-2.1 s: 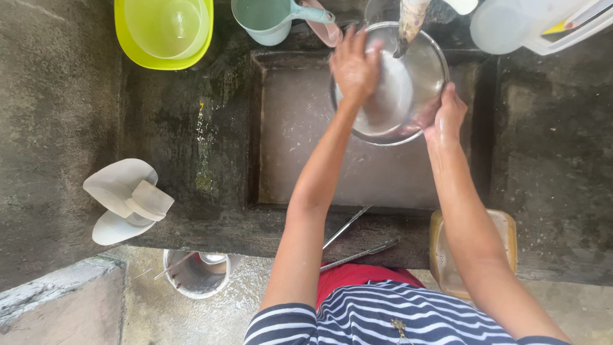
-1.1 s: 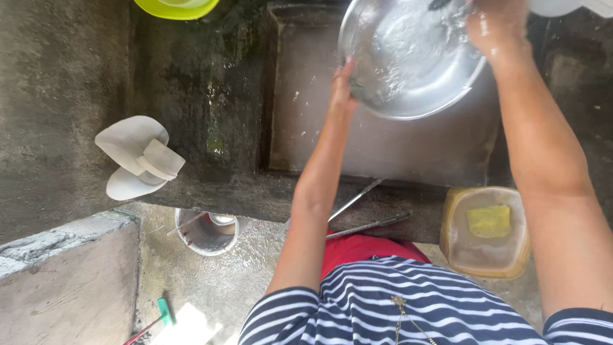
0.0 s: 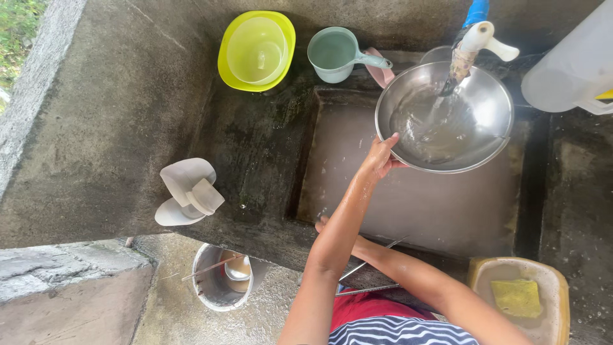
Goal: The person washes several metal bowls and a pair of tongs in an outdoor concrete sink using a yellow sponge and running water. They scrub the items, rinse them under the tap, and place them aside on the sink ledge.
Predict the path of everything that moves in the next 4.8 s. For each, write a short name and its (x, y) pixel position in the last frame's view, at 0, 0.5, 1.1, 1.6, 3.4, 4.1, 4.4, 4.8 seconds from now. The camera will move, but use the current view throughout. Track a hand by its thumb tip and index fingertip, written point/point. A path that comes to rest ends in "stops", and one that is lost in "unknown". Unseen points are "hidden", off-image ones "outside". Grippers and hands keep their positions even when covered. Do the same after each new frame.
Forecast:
large steel bowl: (443, 118) (416, 111) (379, 102) (219, 193) (269, 203) stops
metal tongs: (369, 278) (369, 278) (369, 278) (369, 278) (369, 278) (421, 163) (419, 144) (406, 135)
metal fork: hidden (390, 172) (487, 43) (455, 106) (438, 115) (408, 128) hidden hidden
left hand: (396, 134)/(395, 131) (377, 131)/(376, 125) (357, 128)/(343, 112) (242, 192)/(219, 183) (446, 97)/(453, 95) (409, 136)/(415, 137) (405, 119)/(412, 121) (385, 115)/(387, 119)
right hand: (317, 229)/(316, 227) (393, 169)/(394, 167) (473, 43)/(471, 47) (442, 49)/(435, 59) (433, 202)/(422, 184) (428, 122)/(424, 123) (406, 89)/(406, 94) (401, 105)/(406, 90)

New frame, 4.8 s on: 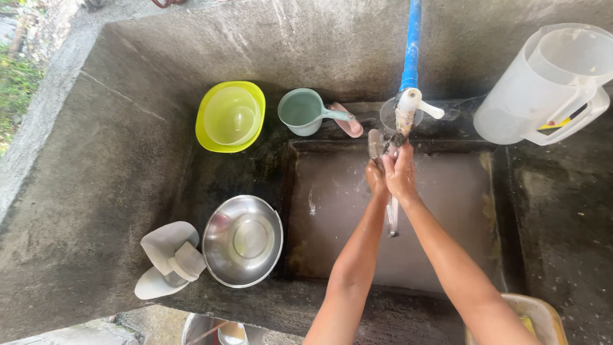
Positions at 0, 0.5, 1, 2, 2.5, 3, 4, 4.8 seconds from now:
large steel bowl: (242, 241) (242, 241) (242, 241) (242, 241) (242, 241) (247, 315) outside outside
metal tongs: (387, 184) (405, 188) (417, 193) (415, 165) (408, 188) (321, 241) outside outside
white plastic tap with lever: (410, 102) (410, 102) (410, 102) (410, 102) (408, 139) (476, 203) outside hidden
left hand: (381, 159)/(383, 163) (397, 167)/(398, 172) (405, 164)/(412, 163) (423, 142)/(425, 140) (411, 145)/(425, 151) (335, 223)/(333, 224) outside outside
right hand: (393, 152)/(398, 138) (399, 140)/(401, 136) (406, 133)/(402, 136) (475, 104)/(461, 105) (401, 159)/(410, 129) (290, 305)/(296, 276) outside outside

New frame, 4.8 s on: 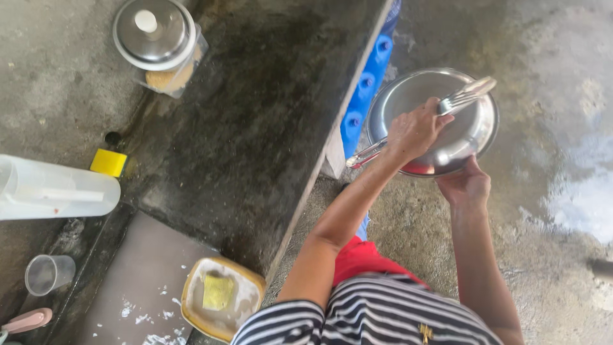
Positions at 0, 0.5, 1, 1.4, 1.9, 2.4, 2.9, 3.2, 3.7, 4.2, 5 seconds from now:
large steel bowl: (433, 123) (395, 6) (364, 10) (356, 16) (380, 1) (380, 1) hidden hidden hidden hidden hidden
metal tongs: (421, 123) (355, 30) (306, 49) (311, 67) (322, 70) (322, 70) hidden hidden hidden hidden hidden
metal fork: (445, 105) (354, 61) (303, 36) (310, 36) (324, 23) hidden hidden hidden hidden hidden hidden
left hand: (450, 113)/(434, 106) (361, 9)/(347, 15) (311, 36)/(301, 49) (316, 33)/(299, 43) (325, 19)/(292, 34) (326, 146)/(316, 150) (322, 256)/(313, 259) (304, 303)/(295, 304) outside outside outside
right hand: (473, 156)/(459, 138) (427, 48)/(414, 40) (399, 34)/(387, 33) (391, 35)/(393, 20) (363, 30)/outside (338, 139)/(324, 140) (309, 247)/(299, 252) (297, 303)/(287, 307) outside outside outside

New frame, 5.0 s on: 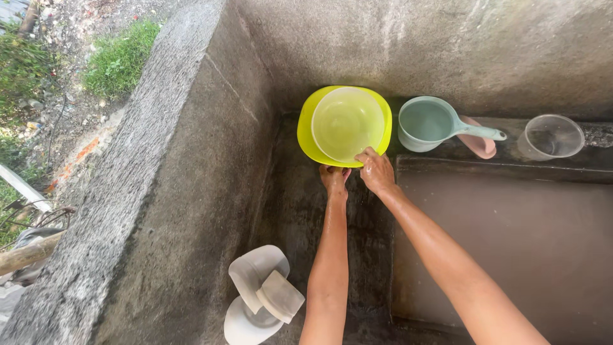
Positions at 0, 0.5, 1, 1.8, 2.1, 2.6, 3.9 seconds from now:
lime-green bowl with nested clear container: (345, 126) (342, 198) (357, 229) (339, 209) stops
small steel bowl: hidden hidden (329, 264) (460, 340) (487, 333) (466, 322) hidden
left hand: (342, 160)/(334, 160) (325, 223)/(326, 214) (320, 279)/(309, 264) outside/(428, 321) (448, 336)/(455, 315) (433, 322)/(420, 296) (399, 214)/(393, 195)
right hand: (365, 166)/(356, 158) (368, 242)/(357, 232) (386, 273)/(380, 266) (464, 289)/(470, 267) (584, 340)/(597, 330) outside/(593, 340) (452, 104)/(449, 95)

